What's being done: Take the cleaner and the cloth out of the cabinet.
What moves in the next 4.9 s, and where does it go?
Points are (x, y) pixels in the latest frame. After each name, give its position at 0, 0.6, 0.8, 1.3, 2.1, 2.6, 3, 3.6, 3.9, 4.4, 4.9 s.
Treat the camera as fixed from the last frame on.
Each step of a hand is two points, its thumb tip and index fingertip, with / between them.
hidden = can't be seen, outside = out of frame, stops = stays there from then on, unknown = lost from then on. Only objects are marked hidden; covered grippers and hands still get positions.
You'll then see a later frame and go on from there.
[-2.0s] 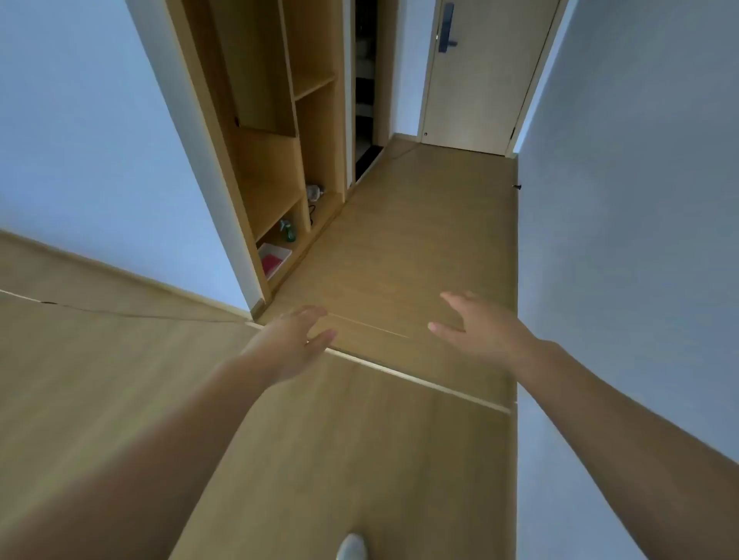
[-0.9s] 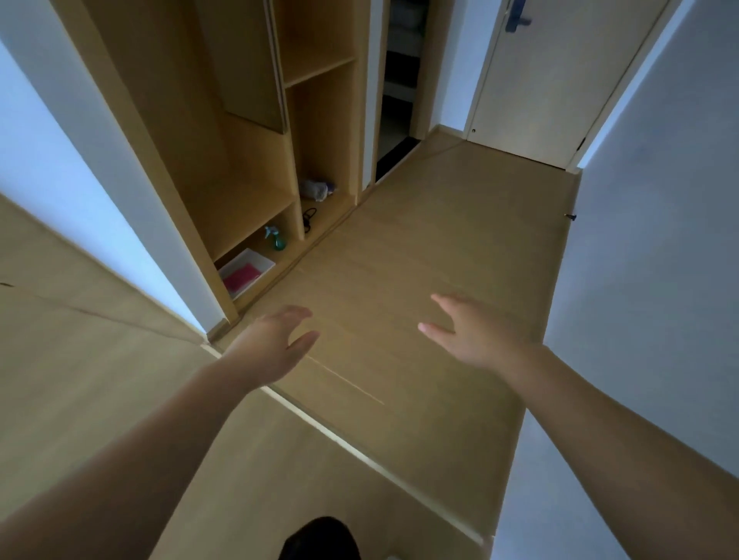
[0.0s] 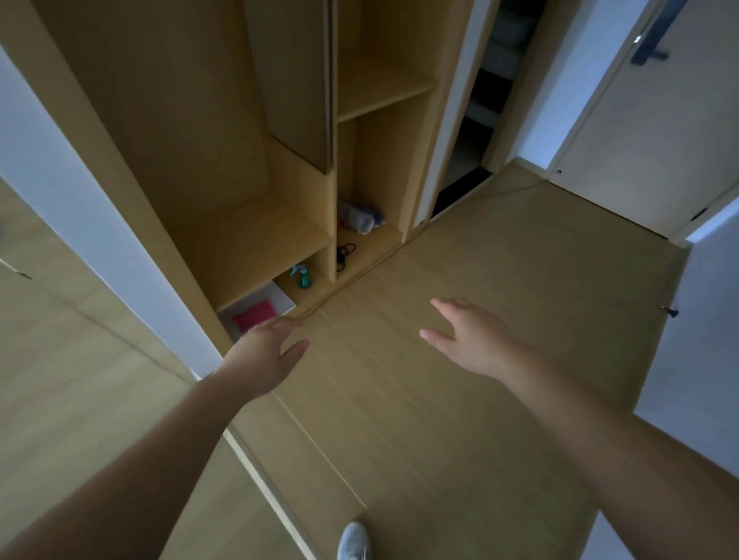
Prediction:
green spray bottle: (303, 277) (303, 277) (303, 277) (303, 277) (303, 277) (303, 277) (303, 277) (303, 277) (303, 277) (303, 289) (291, 312)
left hand: (306, 340)/(303, 324) (294, 270)/(287, 262) (301, 248)/(288, 242) (278, 222)/(266, 217) (247, 212)/(239, 208) (289, 274)/(284, 271) (291, 293)/(286, 287) (290, 292)/(286, 284) (288, 292)/(283, 284) (292, 292)/(284, 281) (285, 308)/(282, 307)
right hand: (420, 327)/(432, 292) (371, 224)/(368, 205) (365, 201)/(357, 186) (326, 188)/(315, 177) (284, 187)/(281, 179) (315, 258)/(312, 252) (311, 280)/(309, 272) (307, 272)/(306, 258) (303, 270)/(302, 259) (303, 283)/(302, 281) (287, 305)/(286, 306)

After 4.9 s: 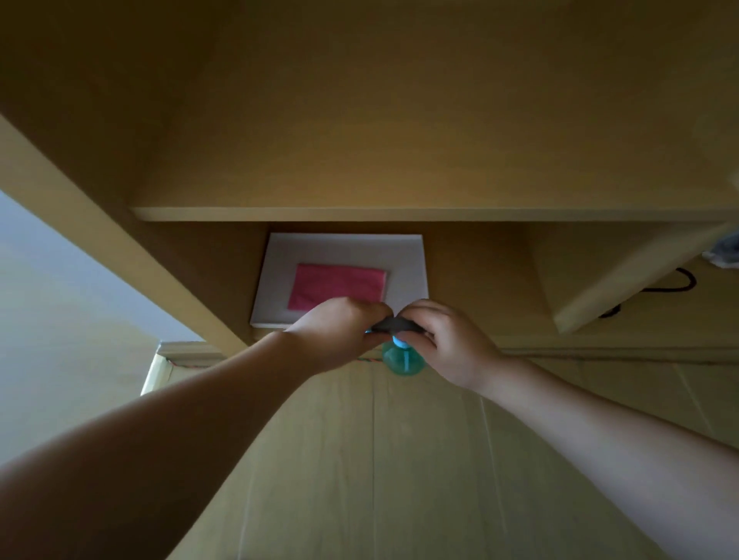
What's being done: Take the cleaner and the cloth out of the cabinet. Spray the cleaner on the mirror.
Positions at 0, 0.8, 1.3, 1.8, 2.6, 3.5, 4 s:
green spray bottle: (402, 350) (298, 369) (300, 365) (376, 373) hidden hidden hidden
pink cloth: (336, 285) (328, 288) (326, 292) (380, 311) hidden hidden hidden
left hand: (388, 333)/(386, 324) (299, 345)/(299, 338) (304, 347)/(307, 341) (367, 350)/(377, 327) unknown
right hand: (398, 331)/(397, 332) (345, 310)/(347, 286) (358, 292)/(352, 283) (401, 298)/(381, 292) unknown

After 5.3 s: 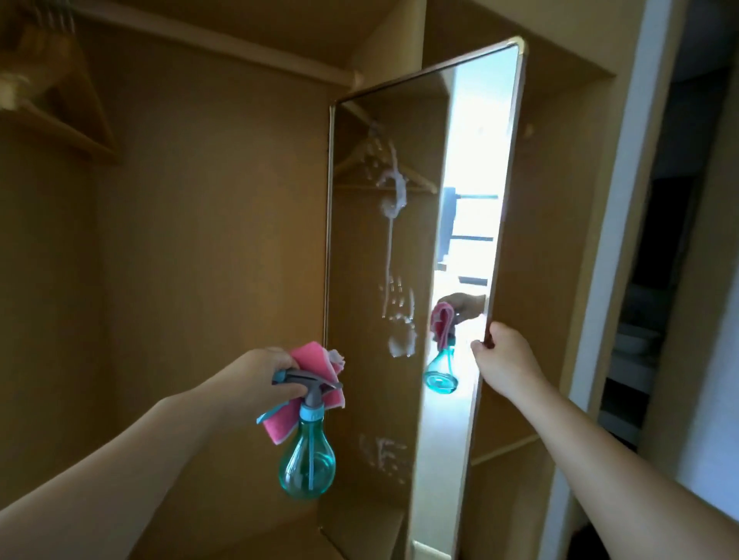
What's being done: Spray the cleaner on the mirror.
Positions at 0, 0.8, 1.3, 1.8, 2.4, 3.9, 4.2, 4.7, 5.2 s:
green spray bottle: (308, 447) (382, 407) (411, 416) (451, 429) (489, 426) (534, 274) (515, 287) (497, 295) (462, 302)
pink cloth: (304, 387) (371, 350) (396, 358) (426, 355) (416, 386) (386, 308) (374, 315) (346, 330) (315, 344)
tall framed mirror: (410, 306) (405, 301) (458, 314) stops
left hand: (306, 386)/(302, 387) (367, 354)/(363, 351) (389, 361)/(389, 359) (427, 356)/(425, 357) (418, 360)/(414, 366) (363, 288)/(383, 293) (347, 297)/(368, 302) (322, 311)/(337, 316) (287, 323)/(307, 327)
right hand: (473, 340)/(476, 343) (478, 315)/(475, 313) (478, 314)/(473, 316) (431, 397)/(424, 378) (448, 360)/(435, 347) (525, 223)/(527, 206) (500, 239)/(488, 228) (476, 244)/(470, 229) (439, 247)/(435, 239)

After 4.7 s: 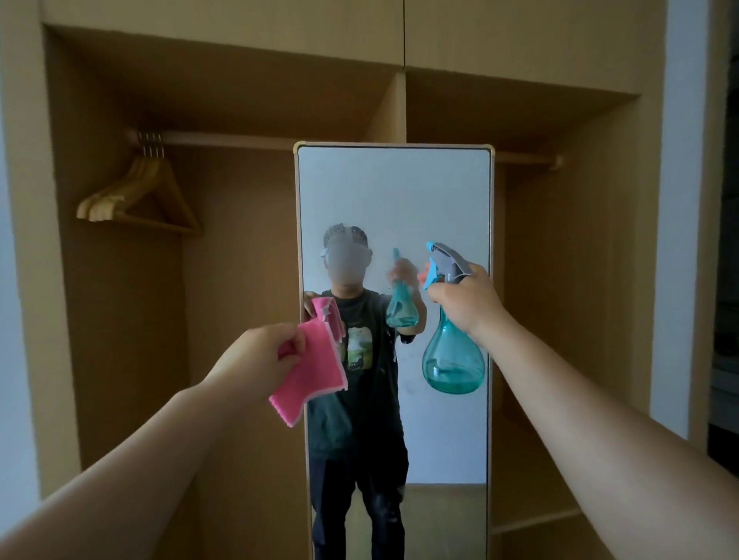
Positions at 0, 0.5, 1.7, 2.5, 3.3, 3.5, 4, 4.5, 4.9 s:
green spray bottle: (454, 338) (420, 345) (428, 451) (478, 470) (521, 475) (529, 483) (524, 528) (524, 554) (511, 558)
pink cloth: (311, 369) (278, 381) (278, 444) (314, 445) (344, 454) (346, 455) (357, 487) (365, 510) (355, 516)
left hand: (291, 353)/(301, 357) (256, 363)/(270, 366) (270, 418)/(282, 392) (307, 419)/(319, 400) (338, 429)/(348, 420) (341, 431)/(352, 425) (354, 464)/(364, 456) (363, 484)/(373, 475) (352, 490)/(361, 483)
right hand: (434, 291)/(421, 278) (398, 294)/(390, 288) (400, 395)/(401, 389) (448, 402)/(444, 393) (494, 406)/(495, 390) (498, 414)/(499, 400) (489, 464)/(489, 435) (487, 480)/(486, 459) (474, 490)/(470, 459)

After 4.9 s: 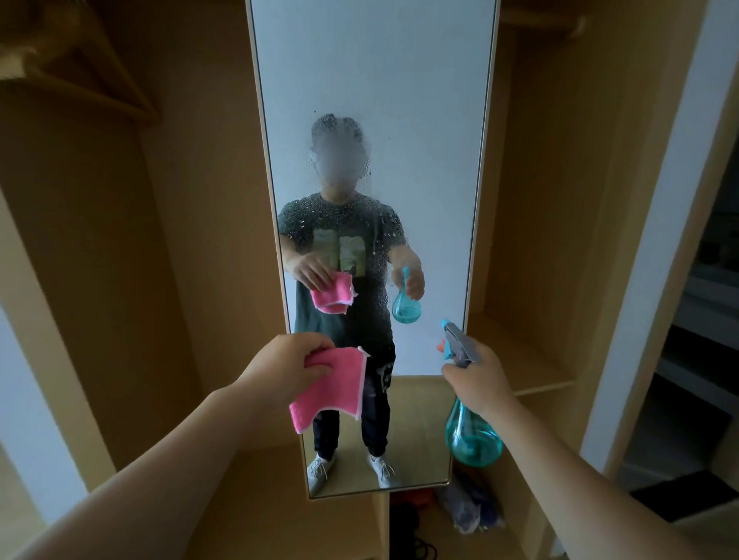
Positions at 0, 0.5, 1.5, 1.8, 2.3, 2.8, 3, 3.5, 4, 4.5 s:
green spray bottle: (472, 416) (446, 412) (394, 432) (391, 456) (385, 492) (406, 499) (419, 499) (446, 507) (481, 511) (499, 521)
pink cloth: (331, 384) (303, 391) (251, 416) (253, 435) (254, 464) (266, 471) (276, 472) (300, 469) (324, 468) (343, 475)
left hand: (328, 364)/(337, 358) (300, 371)/(311, 363) (244, 392)/(254, 380) (246, 413)/(256, 399) (247, 441)/(259, 427) (258, 450)/(271, 434) (268, 451)/(281, 435) (294, 447)/(304, 434) (318, 444)/(332, 436) (339, 452)/(350, 441)
right hand: (445, 365)/(443, 339) (416, 358)/(417, 348) (365, 389)/(358, 377) (364, 416)/(355, 408) (356, 448)/(345, 436) (376, 449)/(369, 424) (388, 447)/(383, 430) (413, 441)/(414, 444) (456, 448)/(452, 448) (476, 464)/(467, 454)

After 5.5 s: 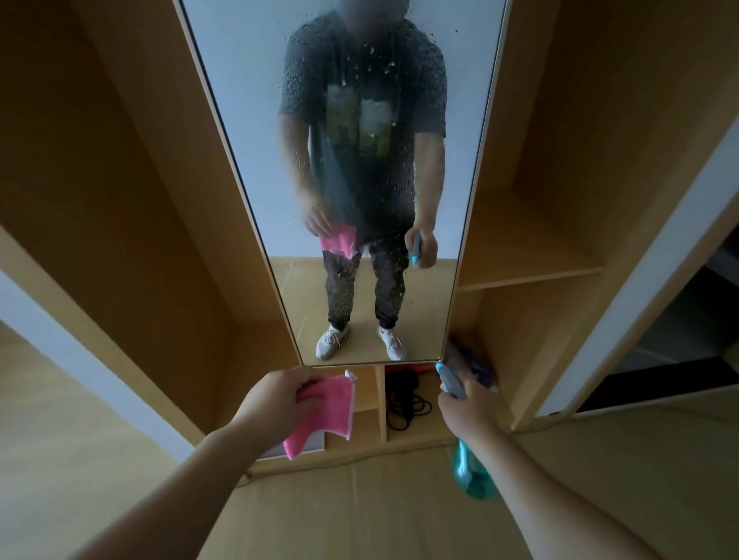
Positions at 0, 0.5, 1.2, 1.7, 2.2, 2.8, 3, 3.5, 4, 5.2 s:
green spray bottle: (469, 456) (438, 454) (404, 450) (395, 436) (423, 254) (504, 230) (549, 250) (549, 244) (592, 210) (532, 188)
pink cloth: (324, 410) (299, 415) (260, 415) (242, 403) (255, 286) (367, 262) (439, 269) (489, 266) (538, 253) (527, 220)
left hand: (317, 395)/(328, 386) (293, 402)/(304, 391) (252, 399)/(263, 388) (234, 387)/(245, 374) (243, 263)/(254, 255) (360, 230)/(378, 219) (422, 233)/(462, 216) (544, 281)/(532, 237) (607, 244)/(575, 211) (520, 212)/(519, 194)
right hand: (446, 396)/(441, 392) (411, 404)/(400, 395) (374, 398)/(366, 395) (365, 383)/(356, 376) (392, 178)/(380, 164) (481, 144)/(472, 142) (527, 156)/(521, 186) (535, 162)/(526, 184) (595, 153)/(584, 154) (527, 187)/(526, 181)

